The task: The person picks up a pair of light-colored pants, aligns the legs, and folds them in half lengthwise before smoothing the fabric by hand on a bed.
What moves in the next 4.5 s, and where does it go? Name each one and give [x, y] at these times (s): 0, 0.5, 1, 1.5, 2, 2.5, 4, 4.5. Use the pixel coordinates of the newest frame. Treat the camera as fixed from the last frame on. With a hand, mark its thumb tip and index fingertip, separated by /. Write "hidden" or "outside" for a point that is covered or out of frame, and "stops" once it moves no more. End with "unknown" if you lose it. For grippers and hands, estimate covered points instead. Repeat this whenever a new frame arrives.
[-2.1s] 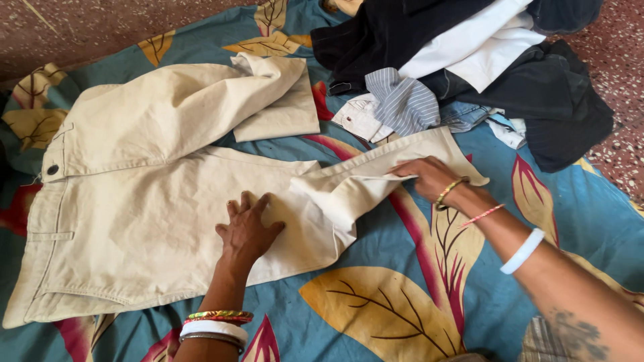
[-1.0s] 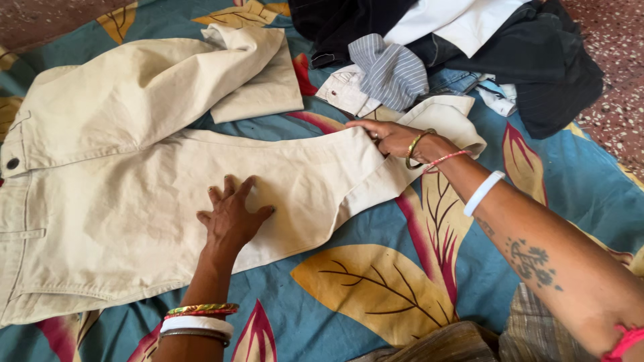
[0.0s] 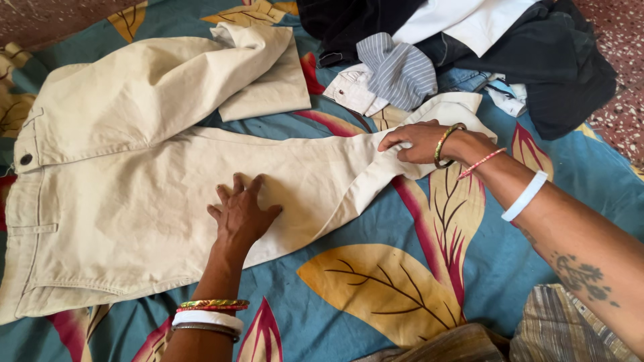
left hand: [281, 211]/[261, 179] [314, 239]/[311, 221] [306, 236]/[309, 228] [315, 208]/[303, 192] [276, 215]/[253, 182] [287, 209]/[257, 176] [174, 203]/[145, 190] [129, 194]/[94, 186]
right hand: [402, 160]/[381, 148] [412, 170]/[407, 160] [449, 199]/[448, 187] [397, 172]/[397, 168] [426, 147]/[416, 127] [411, 150]/[415, 138] [231, 193]/[227, 160] [204, 180]/[200, 145]

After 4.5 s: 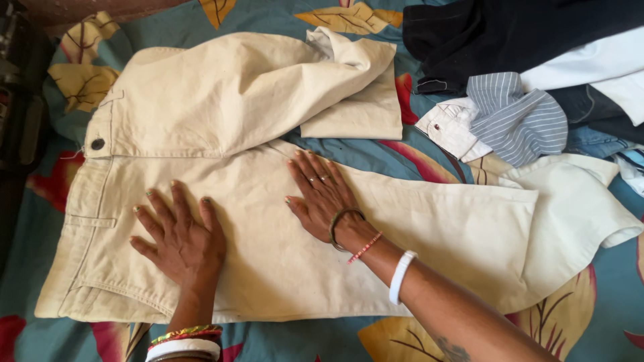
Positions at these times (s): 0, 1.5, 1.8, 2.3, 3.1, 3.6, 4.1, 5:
cream-colored pants: [267, 169] [276, 168] [282, 176] [267, 185] [258, 173] [261, 163] stops
left hand: [207, 200]/[172, 181] [250, 251]/[200, 190] [241, 282]/[216, 217] [196, 256]/[175, 221] [171, 210]/[146, 184] [124, 137]/[83, 124] [125, 130]/[114, 129] [101, 84]/[113, 87]
right hand: [288, 200]/[292, 159] [268, 255]/[255, 213] [271, 260]/[257, 219] [256, 269]/[244, 226] [192, 192]/[188, 149] [197, 186]/[196, 146] [195, 185]/[196, 147] [198, 178]/[201, 148]

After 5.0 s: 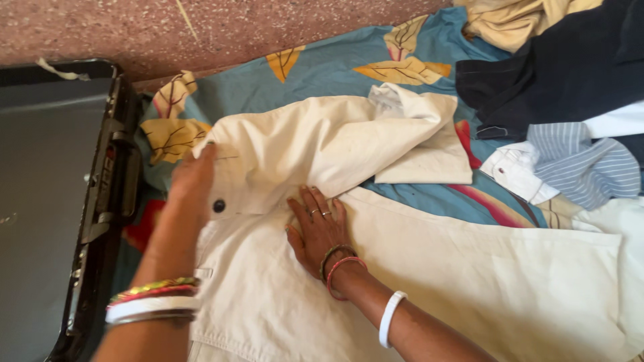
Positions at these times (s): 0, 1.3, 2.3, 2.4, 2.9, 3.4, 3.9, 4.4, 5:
cream-colored pants: [350, 213] [346, 217] [318, 219] [313, 221] [305, 226] [329, 220] [335, 213] [336, 213] [343, 218]
left hand: [213, 146]/[216, 147] [284, 172]/[277, 169] [198, 208]/[182, 206] [192, 205]/[190, 212] [186, 204]/[169, 193] [187, 210]/[176, 209] [199, 227]/[191, 191] [244, 211]/[231, 183] [234, 236]/[212, 209]
right hand: [292, 230]/[293, 200] [296, 224]/[299, 194] [240, 116]/[245, 111] [232, 95]/[231, 87] [194, 116]/[186, 88] [230, 200]/[232, 166] [270, 230]/[266, 194] [271, 230]/[268, 196] [272, 233]/[270, 199]

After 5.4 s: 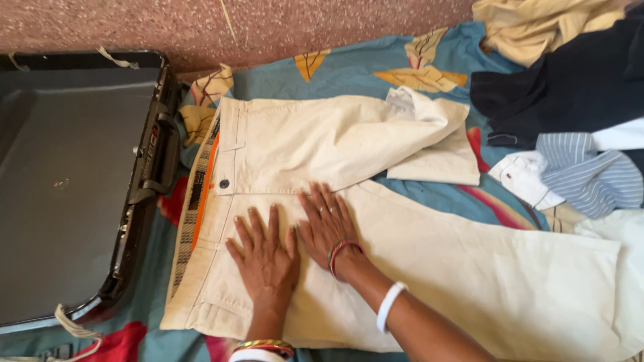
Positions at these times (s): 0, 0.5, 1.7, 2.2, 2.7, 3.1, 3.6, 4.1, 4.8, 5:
cream-colored pants: [362, 206] [367, 213] [377, 204] [380, 205] [375, 205] [377, 207] [370, 205] stops
left hand: [293, 225]/[271, 201] [297, 236]/[281, 211] [372, 249]/[358, 217] [369, 249]/[356, 218] [361, 245]/[342, 216] [355, 246]/[339, 217] [317, 236]/[302, 207] [274, 226]/[254, 204] [343, 247]/[323, 218] [336, 223]/[314, 196]
right hand: [301, 221]/[303, 188] [384, 240]/[395, 207] [474, 244]/[497, 217] [397, 266]/[416, 233] [490, 243]/[522, 227] [365, 262]/[370, 228] [359, 261]/[364, 225] [358, 260]/[362, 225] [356, 268]/[358, 232] [355, 265]/[357, 229]

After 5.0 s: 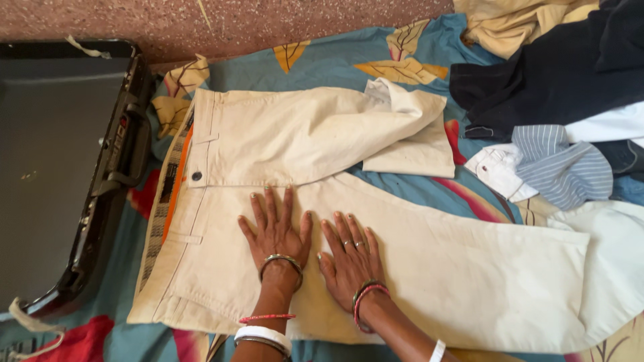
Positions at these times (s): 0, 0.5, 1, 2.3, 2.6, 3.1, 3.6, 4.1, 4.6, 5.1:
left hand: [307, 213]/[286, 186] [300, 180]/[284, 152] [300, 175]/[284, 149] [301, 174]/[285, 153] [302, 174]/[287, 152] [303, 175]/[287, 153] [300, 176]/[284, 154] [299, 174]/[283, 153] [297, 173]/[278, 150] [282, 173]/[261, 146]
right hand: [324, 256]/[328, 220] [354, 198]/[365, 154] [406, 136]/[403, 124] [469, 129]/[479, 121] [460, 146]/[492, 114] [394, 171]/[402, 149] [344, 156]/[343, 141] [346, 122]/[357, 98] [340, 115]/[348, 102] [321, 195]/[327, 179]

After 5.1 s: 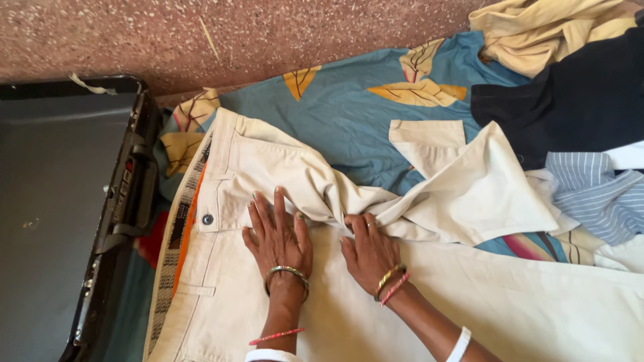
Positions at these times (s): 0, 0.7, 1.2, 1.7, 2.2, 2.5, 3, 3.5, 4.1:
cream-colored pants: [352, 246] [350, 240] [348, 256] [369, 305] [384, 321] [387, 327] [386, 339] [382, 340] [380, 356]
left hand: [300, 220]/[276, 191] [276, 155]/[285, 138] [232, 181]/[242, 174] [215, 291]/[230, 277] outside/[227, 336] [198, 342]/[210, 335] outside outside [272, 353]/[247, 349]
right hand: [344, 243]/[350, 225] [348, 237]/[350, 223] [354, 244]/[352, 228] [424, 297]/[426, 286] [429, 351]/[428, 340] [463, 355]/[464, 344] outside outside outside

